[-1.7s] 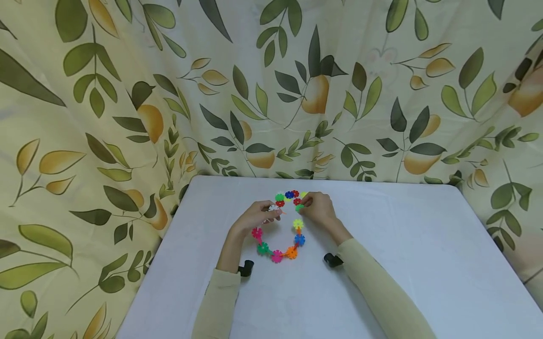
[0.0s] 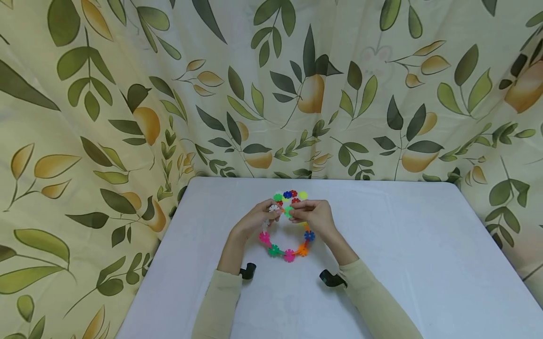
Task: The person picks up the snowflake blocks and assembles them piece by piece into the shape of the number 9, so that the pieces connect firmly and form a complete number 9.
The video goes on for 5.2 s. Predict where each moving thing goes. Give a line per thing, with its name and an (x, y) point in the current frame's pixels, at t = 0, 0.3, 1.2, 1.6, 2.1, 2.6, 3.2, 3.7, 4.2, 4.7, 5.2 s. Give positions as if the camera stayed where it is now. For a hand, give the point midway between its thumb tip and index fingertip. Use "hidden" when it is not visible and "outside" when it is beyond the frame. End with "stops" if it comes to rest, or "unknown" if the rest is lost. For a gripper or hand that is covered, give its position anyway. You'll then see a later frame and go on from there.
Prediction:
light green snowflake block: (288, 212) (288, 208) (281, 210) (281, 211) (280, 211) (280, 210) (278, 207) (279, 207) (281, 210) (279, 209) (276, 209)
red snowflake block: (295, 201) (295, 201) (295, 201) (295, 202) (297, 204) (289, 208) (286, 210) stops
right hand: (300, 208) (300, 207) (311, 205) (306, 203) (308, 203) (301, 208) (298, 211) (298, 211) (297, 212) (299, 212) (303, 215)

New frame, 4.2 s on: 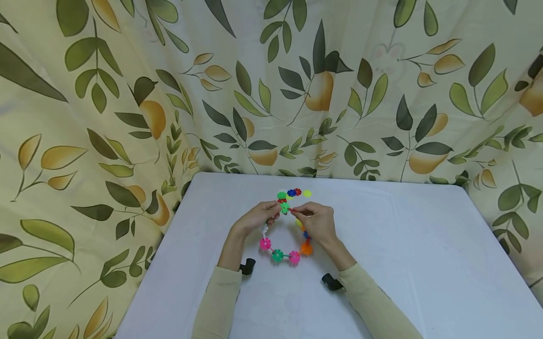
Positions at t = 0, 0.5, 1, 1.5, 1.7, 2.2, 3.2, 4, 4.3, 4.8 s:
light green snowflake block: (285, 208) (284, 207) (280, 207) (277, 206) (275, 205) (274, 203) (282, 202) (290, 209) (294, 211) (296, 210)
right hand: (302, 211) (303, 211) (307, 214) (307, 212) (307, 210) (306, 207) (310, 204) (318, 219) (321, 205) (316, 193)

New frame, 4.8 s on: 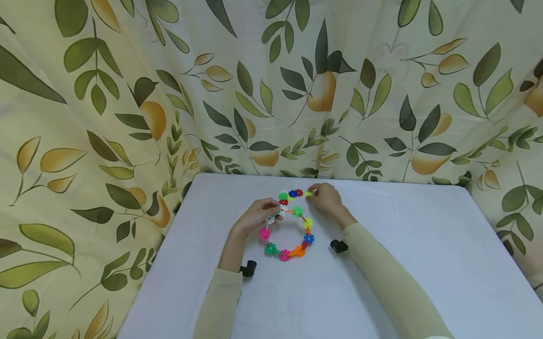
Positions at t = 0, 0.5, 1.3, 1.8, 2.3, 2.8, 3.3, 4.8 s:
light green snowflake block: (298, 212) (299, 212) (302, 214) (305, 215) (305, 218) (305, 220) (306, 221) (303, 223)
red snowflake block: (303, 218) (304, 218) (307, 221) (310, 221) (309, 225) (309, 227) (309, 228) (305, 231)
yellow snowflake block: (309, 194) (310, 199) (290, 197) (289, 200) (289, 199) (289, 202) stops
right hand: (317, 194) (320, 197) (302, 193) (300, 196) (302, 197) (301, 198) (298, 200) (297, 203)

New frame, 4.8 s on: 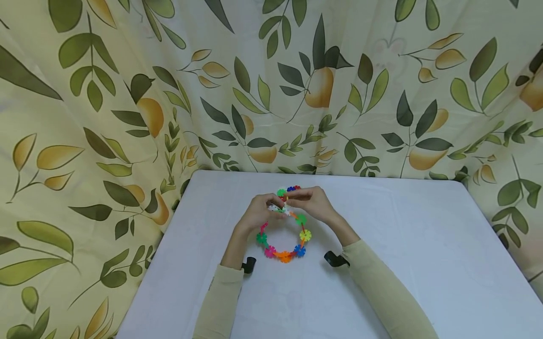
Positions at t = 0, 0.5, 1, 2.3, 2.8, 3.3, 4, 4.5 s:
left hand: (297, 211) (296, 213) (297, 213) (289, 204) stops

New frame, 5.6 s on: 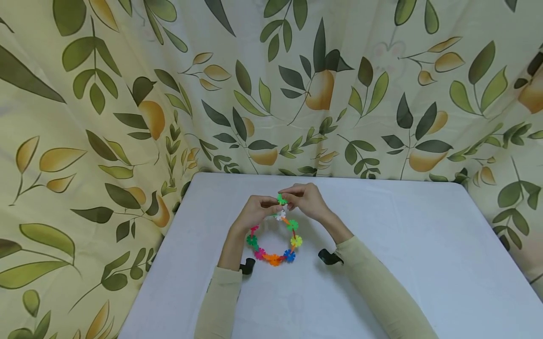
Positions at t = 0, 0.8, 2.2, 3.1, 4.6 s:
light green snowflake block: (282, 200) (280, 200) (277, 200) (278, 201) (271, 199)
left hand: (292, 206) (291, 207) (285, 202) (288, 202) (280, 194)
right hand: (291, 196) (300, 189) (300, 192) (296, 194) (309, 193)

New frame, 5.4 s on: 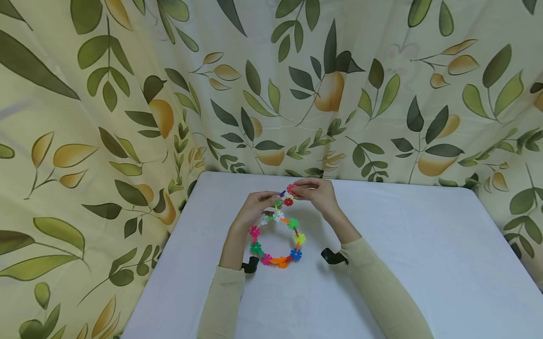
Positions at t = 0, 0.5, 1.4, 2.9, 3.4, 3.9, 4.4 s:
right hand: (304, 186) (302, 187) (301, 192) (308, 197) (306, 190) stops

